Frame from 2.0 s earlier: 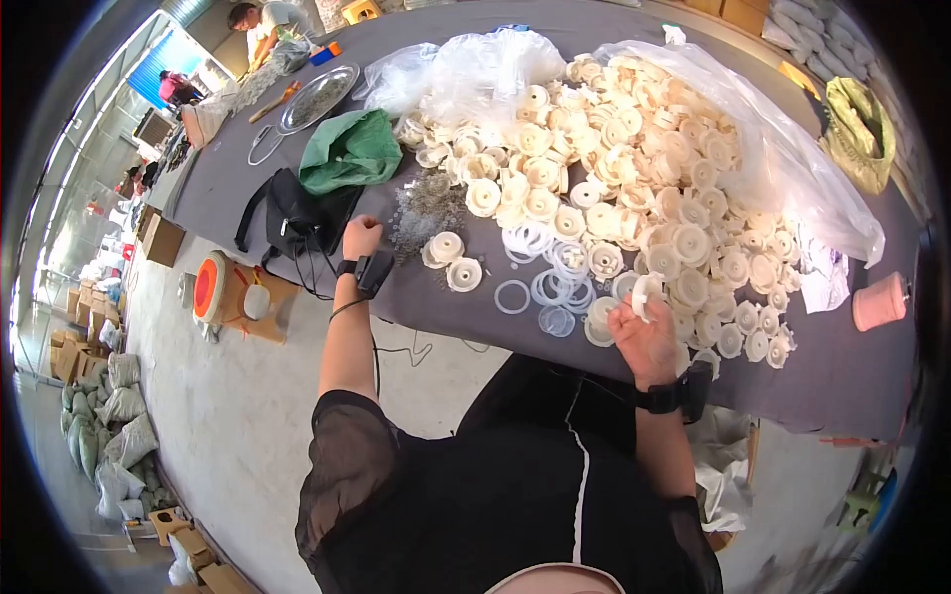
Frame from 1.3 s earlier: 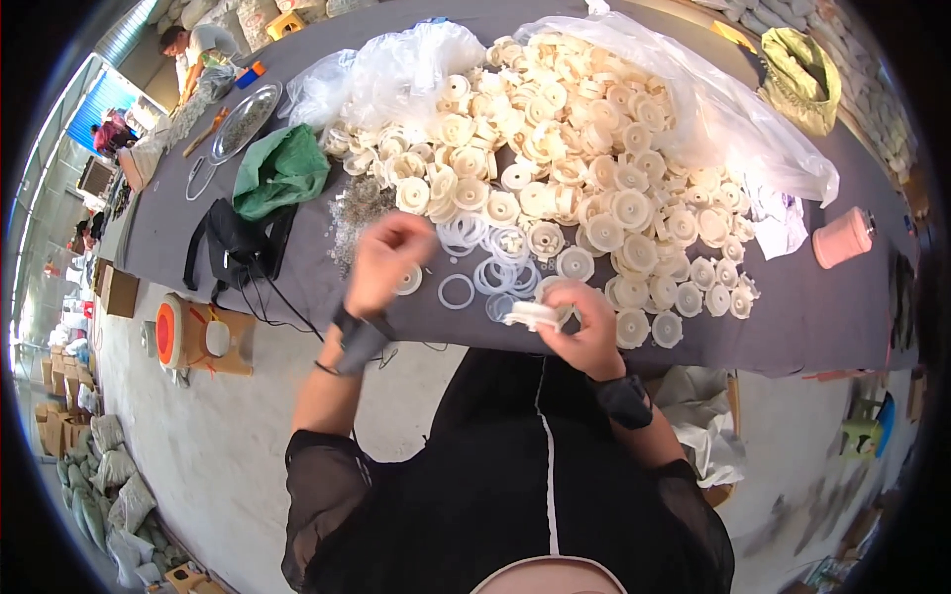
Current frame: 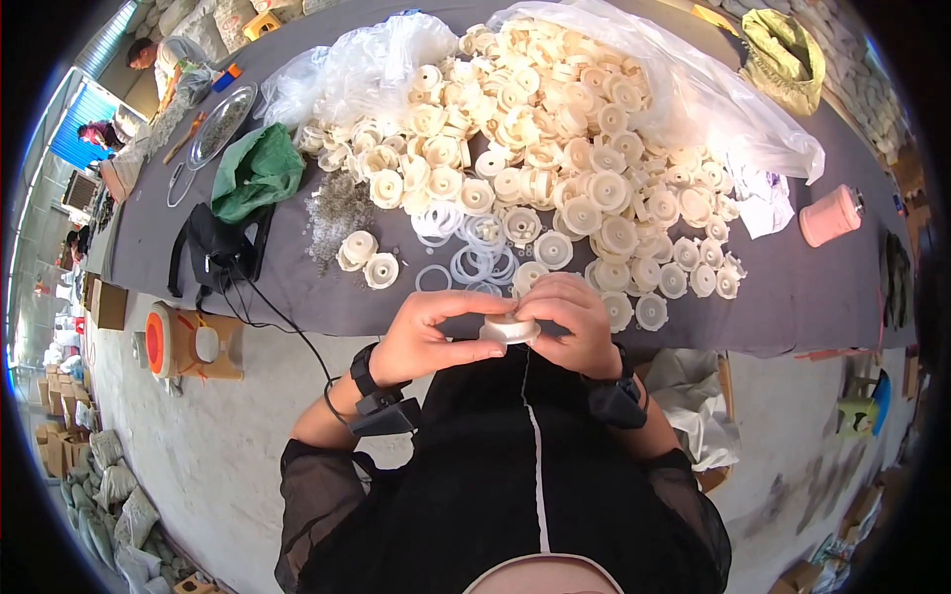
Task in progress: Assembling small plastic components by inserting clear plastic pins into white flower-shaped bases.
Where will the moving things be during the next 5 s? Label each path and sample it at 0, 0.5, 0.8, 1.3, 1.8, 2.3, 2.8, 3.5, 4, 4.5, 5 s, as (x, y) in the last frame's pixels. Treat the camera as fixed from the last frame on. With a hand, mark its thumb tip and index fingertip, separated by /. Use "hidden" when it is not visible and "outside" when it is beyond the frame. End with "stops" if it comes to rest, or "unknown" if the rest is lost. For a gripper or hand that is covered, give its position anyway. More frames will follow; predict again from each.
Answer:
white flower-shaped base: (510, 328) (514, 323) (594, 192) (579, 192) stops
small clear plastic pin: hidden hidden hidden hidden (548, 250) (537, 263) (540, 258) (505, 260) (480, 257) (495, 254) (510, 234)
small metal spring: hidden hidden hidden hidden hidden hidden hidden (418, 262) (468, 262) (479, 259) (485, 243)
left hand: (495, 355)/(507, 306) (509, 341)/(497, 315) (484, 271)/(483, 250) (501, 251)/(503, 240) (523, 242)/(524, 230) (383, 238)/(382, 230) (324, 278)/(317, 271) (410, 258)/(418, 258) (465, 269)/(465, 266) (477, 266)/(475, 278) (478, 238)/(481, 247)
right hand: (526, 327)/(526, 314) (520, 321)/(527, 307) (593, 204)/(604, 185) (562, 253)/(549, 254) (556, 251)/(550, 237) (543, 260)/(536, 254) (552, 254)/(541, 251) (516, 258)/(507, 251) (489, 264)/(477, 256) (496, 264)/(490, 258) (514, 236)/(506, 227)

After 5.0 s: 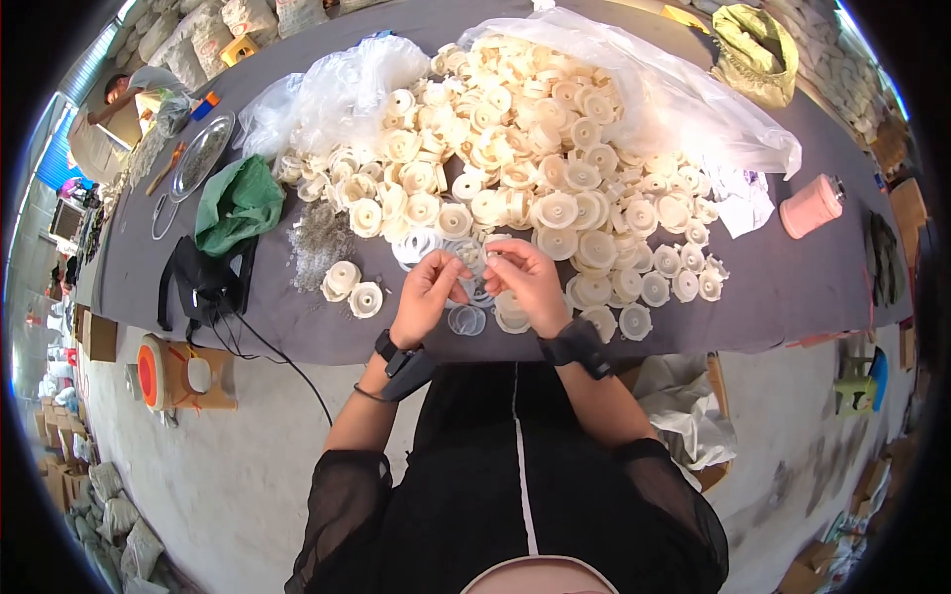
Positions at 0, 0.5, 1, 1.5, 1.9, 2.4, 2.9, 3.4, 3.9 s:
white flower-shaped base: hidden hidden hidden (464, 159) (479, 203) (507, 255) (509, 260) (512, 268) (525, 278)
small clear plastic pin: (489, 257) (480, 278) (525, 265) (530, 259) (515, 255) (510, 270) (506, 275) hidden hidden
left hand: (457, 263)/(462, 271) (472, 287)/(470, 278) (498, 190)/(497, 167) (458, 168)/(449, 149) (465, 206)/(457, 196) (496, 262)/(495, 246) (497, 273)/(497, 253) (497, 281)/(496, 262) (489, 293)/(489, 272)
right hand: (493, 259)/(485, 250) (491, 279)/(473, 269) (532, 269)/(527, 255) (537, 263)/(525, 248) (522, 260)/(512, 243) (516, 278)/(509, 262) (515, 285)/(508, 274) (520, 275)/(537, 245) (519, 285)/(514, 267)

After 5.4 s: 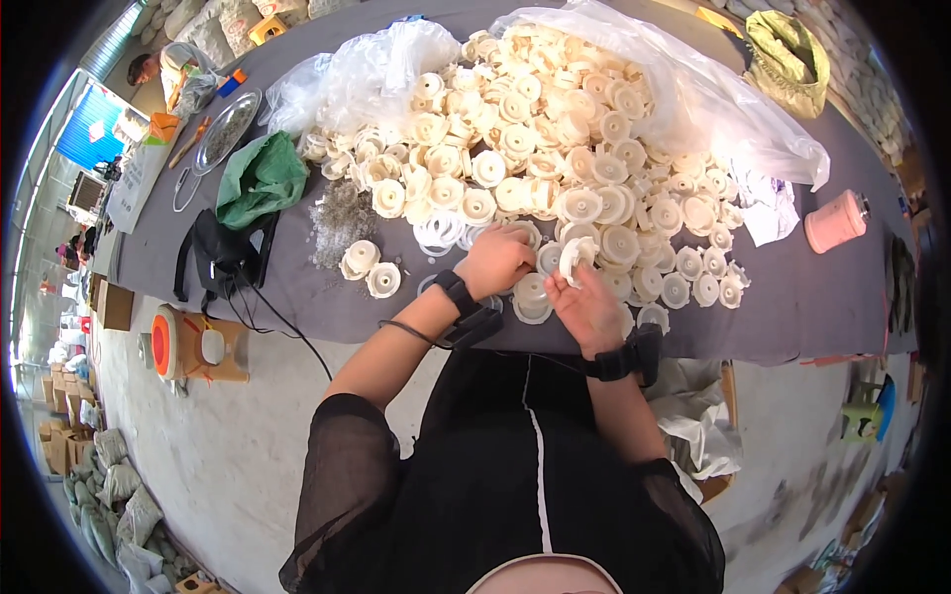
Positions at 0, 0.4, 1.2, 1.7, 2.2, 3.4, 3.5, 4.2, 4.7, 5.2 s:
white flower-shaped base: (576, 260) (548, 291) (531, 313) (535, 316) (617, 212) hidden hidden (615, 250) stops
left hand: (528, 270)/(529, 266) (537, 273)/(537, 264) (522, 303)/(536, 285) (513, 329)/(524, 304) (419, 240)/(421, 224) (283, 174)/(278, 167) (284, 176)/(279, 169) (325, 137)/(321, 124) (309, 123)/(301, 112) (303, 103)/(300, 108)
right hand: (583, 265)/(574, 252) (552, 300)/(557, 282) (542, 315)/(544, 300) (541, 321)/(546, 305) (626, 224)/(640, 200) (681, 263)/(688, 262) (688, 274)/(696, 273) (713, 301)/(716, 287) (716, 312)/(720, 304) (712, 311)/(716, 305)

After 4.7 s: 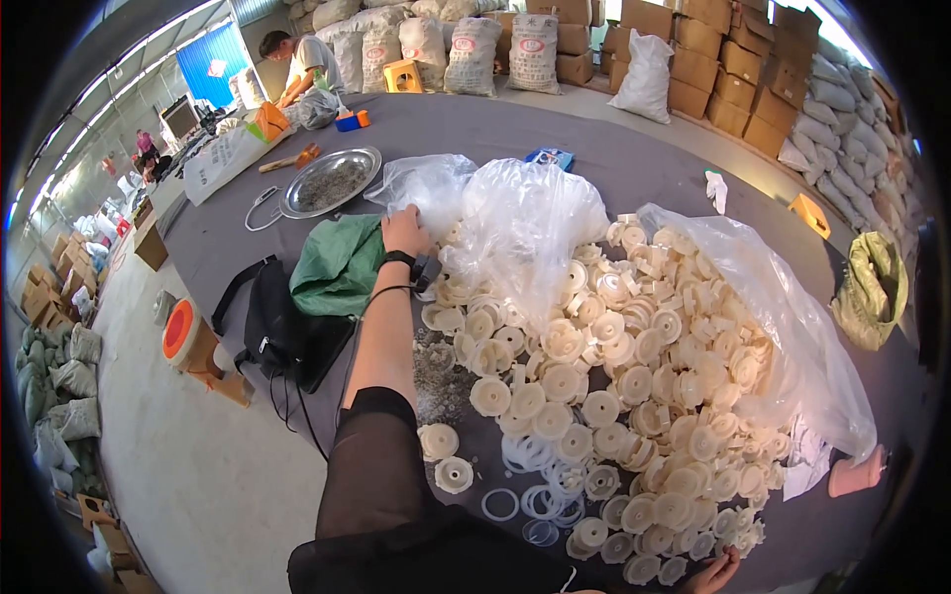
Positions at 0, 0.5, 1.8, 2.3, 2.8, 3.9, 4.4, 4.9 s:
left hand: (421, 230)/(417, 213) (424, 207)/(418, 208) (429, 221)/(424, 215) (426, 219)/(417, 218) (414, 219)/(415, 217) (417, 238)/(411, 224) (417, 236)/(401, 229) (408, 235)/(402, 233)
right hand: (728, 555)/(734, 548) (724, 554)/(730, 547) (721, 538)/(726, 533) (723, 533)/(726, 530) (724, 542)/(726, 541) (720, 458)/(724, 456) (723, 445)/(729, 442) (725, 436)/(732, 432)

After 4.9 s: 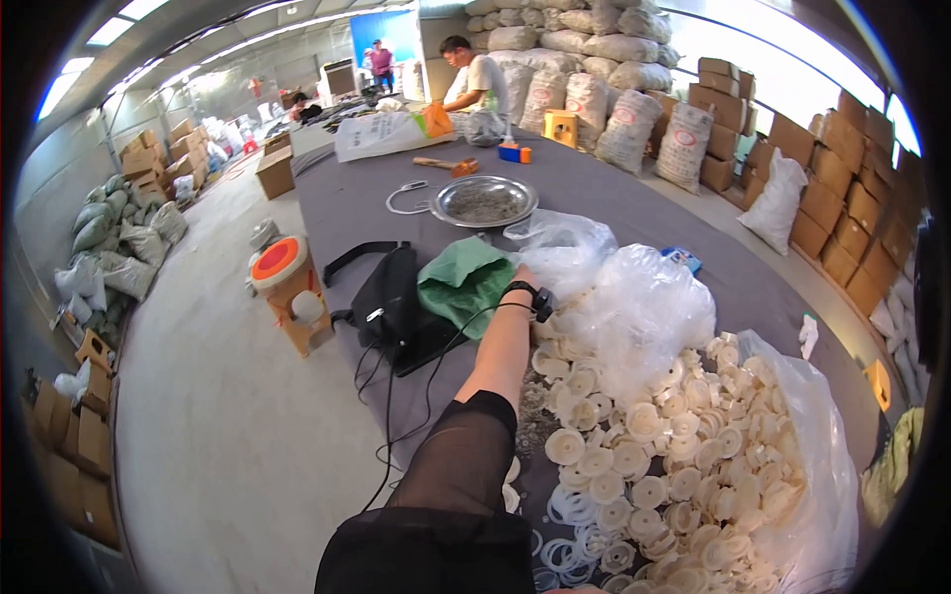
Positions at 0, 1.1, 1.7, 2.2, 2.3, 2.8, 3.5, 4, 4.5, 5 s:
handful of clear plastic pins: hidden (541, 300) (652, 521) (640, 531) (632, 527) (607, 530) hidden hidden hidden (596, 538)
left hand: (535, 277)/(530, 273) (542, 263)/(545, 284) (650, 527)/(630, 535) (626, 531)/(636, 534) (621, 523)/(630, 528) (602, 520)/(617, 521) (583, 557)/(593, 554) (599, 524)/(606, 520) (597, 569)/(611, 567) (587, 569)/(598, 561)
right hand: (724, 565)/(731, 563) outside outside outside outside outside outside outside (607, 572)/(610, 557) (594, 581)/(595, 575)

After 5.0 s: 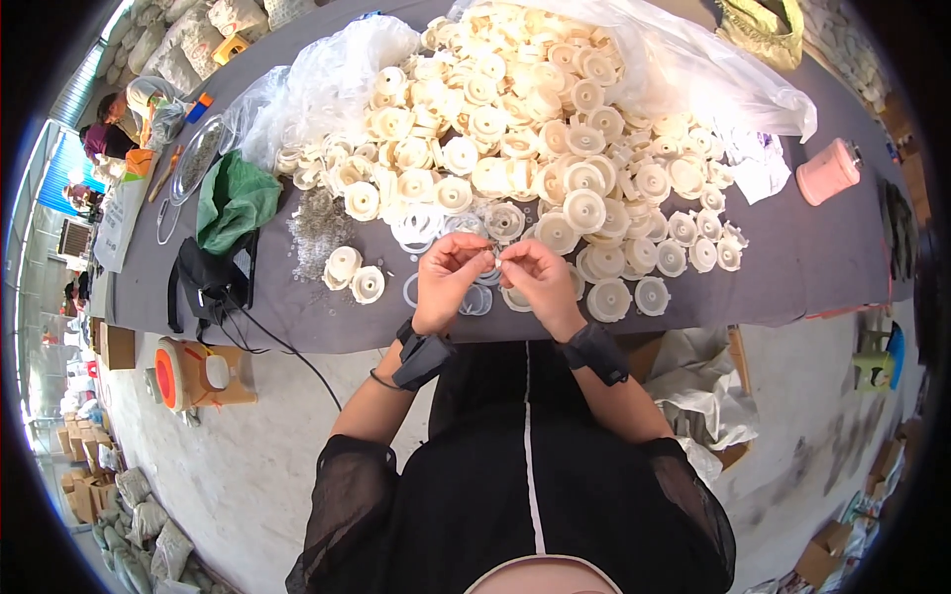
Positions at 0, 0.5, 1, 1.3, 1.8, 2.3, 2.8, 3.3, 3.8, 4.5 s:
small clear plastic pin: (498, 261) (496, 260) (489, 261) (489, 263) (497, 268) (490, 265) (490, 265) (490, 266) (482, 269) (466, 224)
left hand: (486, 258)/(485, 243) (478, 264)/(477, 249) (478, 271)/(477, 254) (469, 261)/(477, 254) (475, 274)/(483, 262) (472, 272)/(477, 256) (471, 278)/(473, 263) (470, 279)/(476, 267) (464, 270)/(460, 266) (458, 221)/(456, 232)

